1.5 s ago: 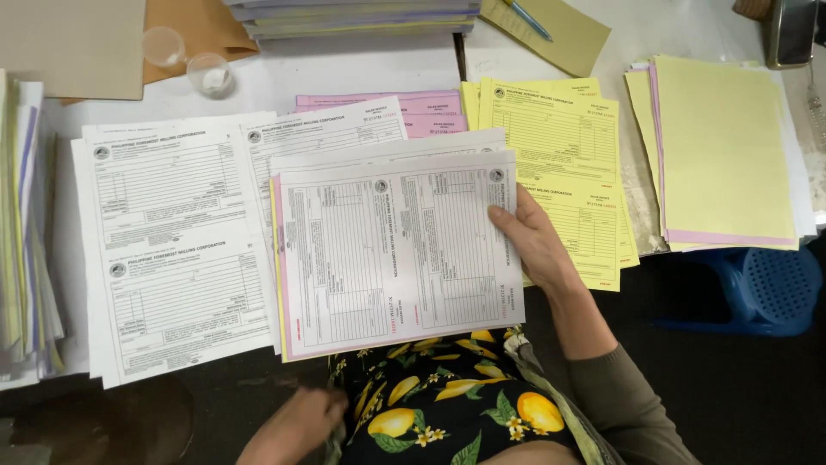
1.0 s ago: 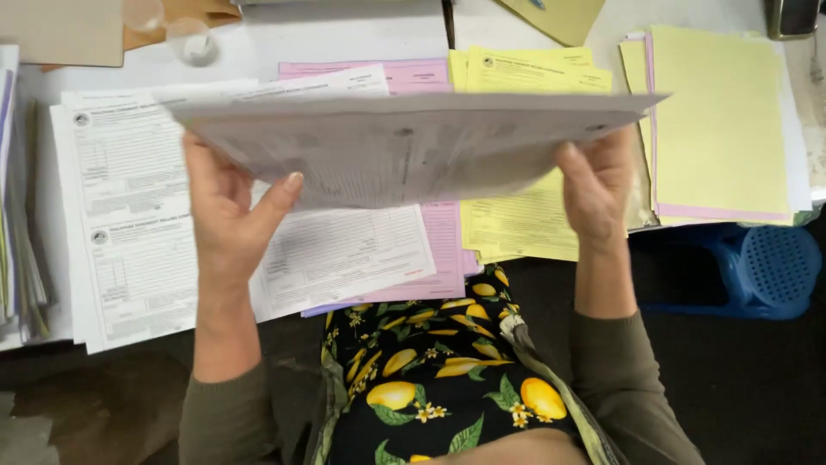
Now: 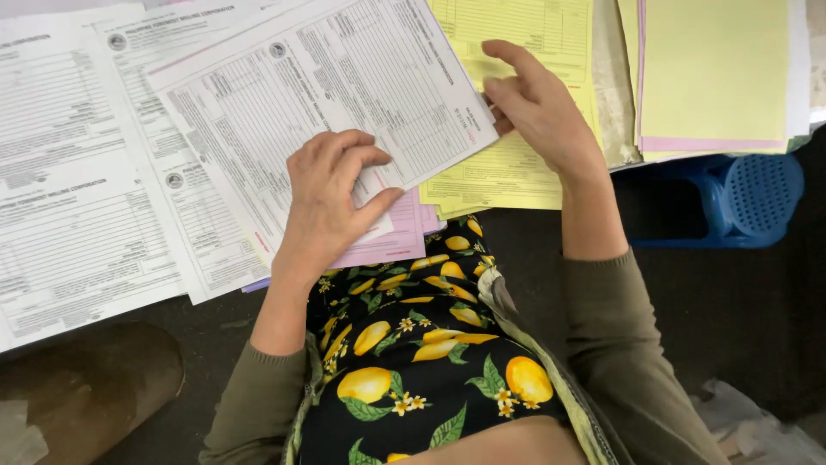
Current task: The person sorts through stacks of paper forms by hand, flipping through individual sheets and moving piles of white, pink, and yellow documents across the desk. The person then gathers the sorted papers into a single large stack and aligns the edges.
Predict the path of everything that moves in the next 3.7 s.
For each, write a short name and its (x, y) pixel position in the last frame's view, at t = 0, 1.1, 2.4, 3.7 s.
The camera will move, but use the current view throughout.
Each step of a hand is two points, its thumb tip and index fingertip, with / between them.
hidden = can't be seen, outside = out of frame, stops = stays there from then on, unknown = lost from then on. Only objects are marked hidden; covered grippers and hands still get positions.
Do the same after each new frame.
bundle of white, pink and yellow forms: (323, 110) (303, 127) stops
left hand: (395, 194)/(383, 165) (404, 201)/(393, 163) (362, 165)/(372, 126) (381, 175)/(381, 137)
right hand: (475, 92)/(477, 53) (473, 109)/(490, 67) (471, 109)/(487, 63) (492, 97)/(488, 67)

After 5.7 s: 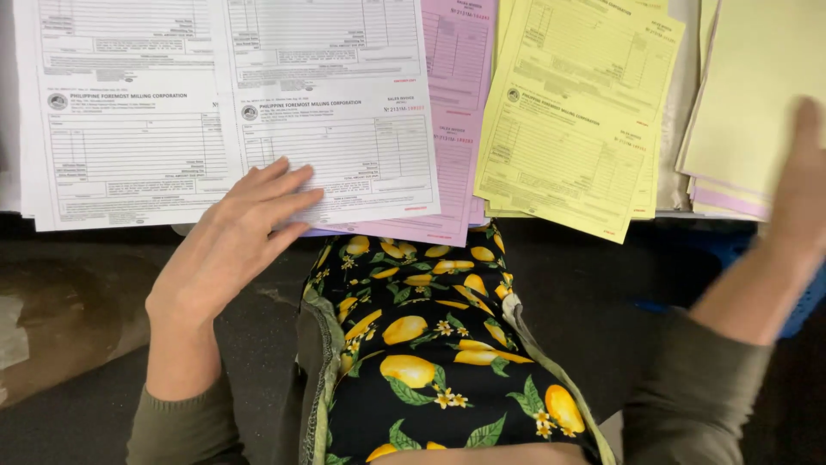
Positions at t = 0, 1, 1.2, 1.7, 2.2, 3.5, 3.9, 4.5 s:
bundle of white, pink and yellow forms: (329, 84) (425, 95) (423, 97) (650, 58) (643, 130) (401, 46) (586, 87) (625, 77)
white form sheet: (129, 84) (169, 89) (162, 84) (139, 93) (369, 91) hidden hidden hidden
left hand: (308, 231)/(319, 190) (177, 225)/(171, 184) (157, 213)/(150, 192) (135, 210)/(135, 196) (363, 228)/(376, 202) (383, 198)/(380, 181) (408, 245)/(420, 182) (161, 241)/(153, 192)

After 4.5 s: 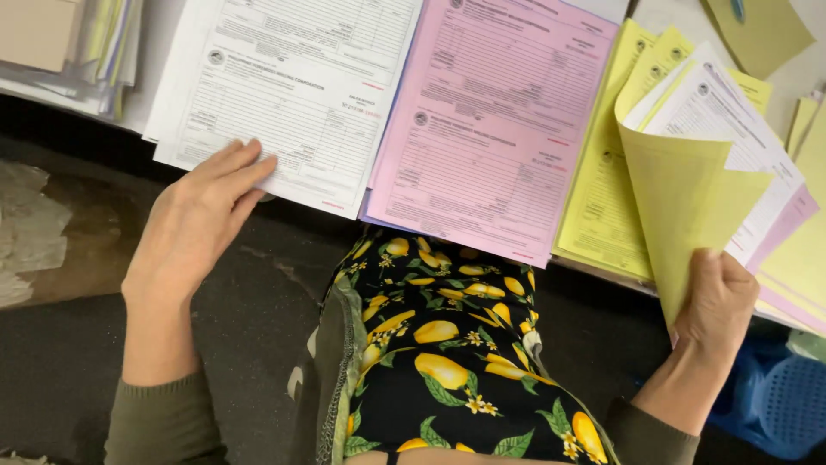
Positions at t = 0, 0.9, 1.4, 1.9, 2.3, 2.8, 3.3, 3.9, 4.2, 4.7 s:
bundle of white, pink and yellow forms: (710, 161) (696, 175) (684, 178) (778, 205) (745, 174) (690, 171) (675, 135) (746, 148) (752, 144) (756, 146)
white form sheet: (294, 71) (430, 118) (399, 94) (506, 79) (581, 192) hidden hidden hidden hidden hidden
white form sheet: hidden (383, 68) (383, 68) (383, 68) (383, 68) (383, 68) (383, 68) (280, 62) (284, 55) (296, 59)
left hand: (256, 195)/(265, 150) (429, 243)/(444, 224) (414, 205)/(391, 208) (509, 173)/(564, 165) (576, 264)/(579, 259) (648, 240)/(697, 233) (593, 311)/(629, 275) (243, 178)/(245, 161) (231, 151)/(230, 141) (250, 159)/(254, 146)
right hand: (690, 251)/(685, 251) (680, 238)/(677, 239) (671, 233)/(668, 233) (801, 244)/outside (708, 239)/(686, 217) (680, 233)/(682, 226) (642, 244)/(624, 211) (728, 237)/(745, 210) stops

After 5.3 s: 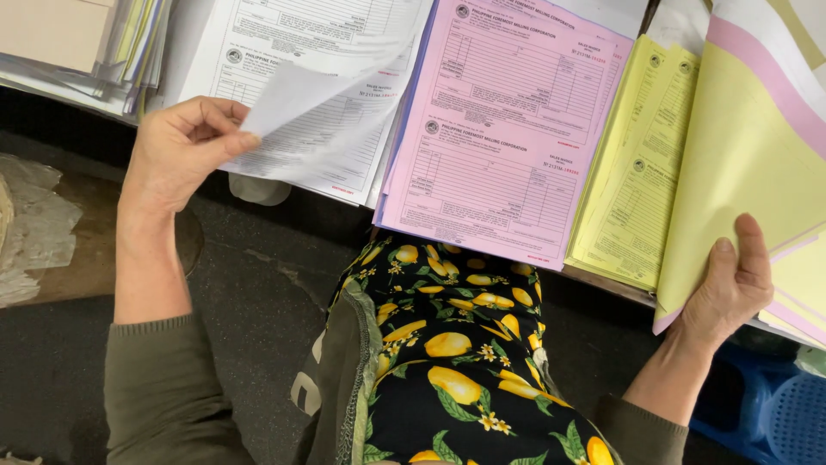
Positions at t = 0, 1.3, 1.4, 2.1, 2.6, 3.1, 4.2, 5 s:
bundle of white, pink and yellow forms: (755, 155) (737, 189) (728, 181) (498, 82) (702, 172) (676, 173) (741, 104) (631, 108)
white form sheet: (316, 65) (367, 67) (379, 70) hidden hidden hidden hidden hidden
left hand: (255, 146)/(244, 136) (427, 204)/(417, 193) (432, 194)/(431, 163) (375, 203)/(374, 162) (391, 216)/(393, 152) (439, 245)/(451, 192) (563, 64)/(549, 23) (566, 50)/(561, 18)
right hand: (721, 241)/(739, 218) (713, 232)/(734, 208) (722, 226)/(761, 198) (559, 161)/(558, 118) (727, 243)/(725, 223) (622, 270)/(631, 244) outside (793, 141)/outside

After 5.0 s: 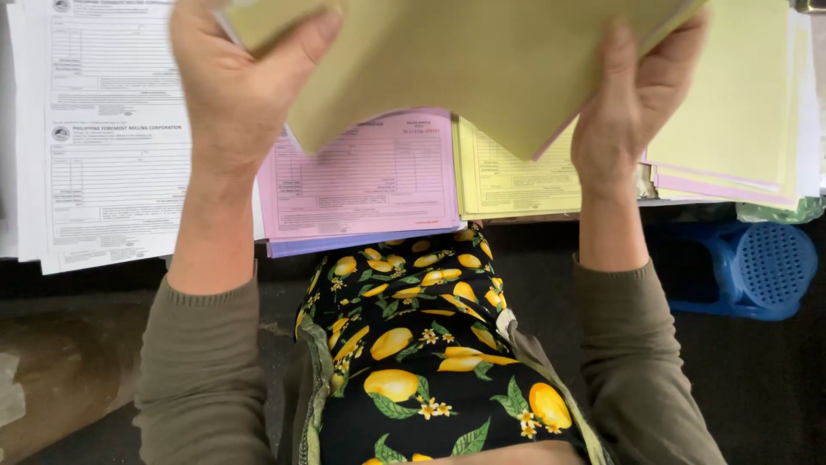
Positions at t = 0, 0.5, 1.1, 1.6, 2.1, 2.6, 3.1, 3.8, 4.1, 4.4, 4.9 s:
bundle of white, pink and yellow forms: (452, 58) (627, 67) (703, 101) stops
bundle of white, pink and yellow forms: (129, 123) (129, 123) (129, 123) (129, 123) (129, 123) (129, 123) (129, 123) (129, 123) (129, 123) (139, 125) (159, 131)
left hand: (332, 30)/outside (252, 67)/outside (184, 184)/(174, 154) (317, 329)/(324, 323) (324, 306)/(329, 313) (301, 313)/(298, 310) (175, 307)/(175, 277) (268, 273)/(241, 249) (209, 303)/(191, 279) (141, 315)/(135, 331) (131, 272)/(112, 264)
right hand: (615, 37)/outside (719, 34)/(757, 4) (725, 30)/outside outside outside outside outside (280, 256)/(267, 248) (236, 272)/(221, 271) (198, 270)/(151, 233) (169, 216)/(173, 208)

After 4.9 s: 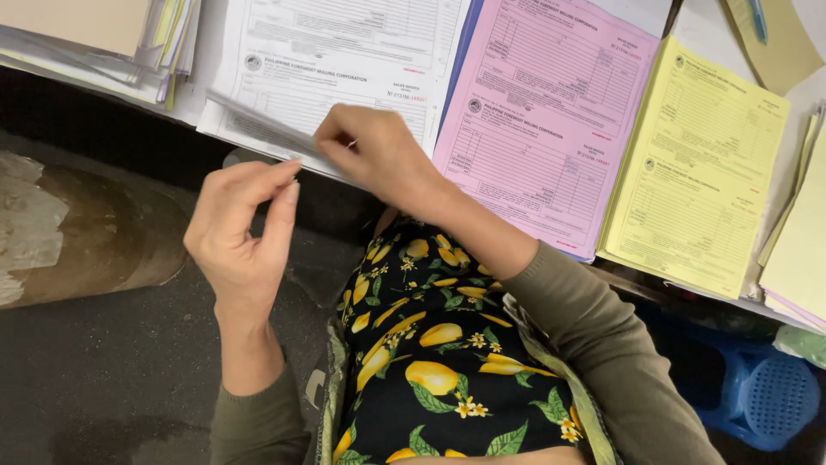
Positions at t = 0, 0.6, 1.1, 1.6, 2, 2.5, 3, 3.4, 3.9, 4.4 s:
bundle of white, pink and yellow forms: (342, 65) (572, 57) (584, 152) (572, 155) (763, 151) (713, 189) (686, 175) (686, 126) (546, 89) (687, 186)
white form sheet: hidden (336, 61) (345, 56) (328, 61) (308, 25) (487, 106) (470, 107) (509, 113) hidden hidden
left hand: (289, 183)/(283, 170) (310, 169)/(313, 151) (295, 172)/(300, 146) (257, 147)/(250, 143) (283, 108)/(298, 95) (461, 225)/(467, 208) (460, 201)/(439, 197) (475, 214)/(497, 206) (490, 233)/(502, 191) (503, 240)/(509, 193)
right hand: (318, 144)/(322, 138) (626, 94)/(696, 40) (510, 257)/(516, 234) (530, 222)/(555, 246) (720, 216)/(723, 200) (663, 279)/(669, 263) (676, 266)/(683, 269) (666, 192)/(650, 149) (597, 143)/(668, 62) (650, 286)/(662, 272)

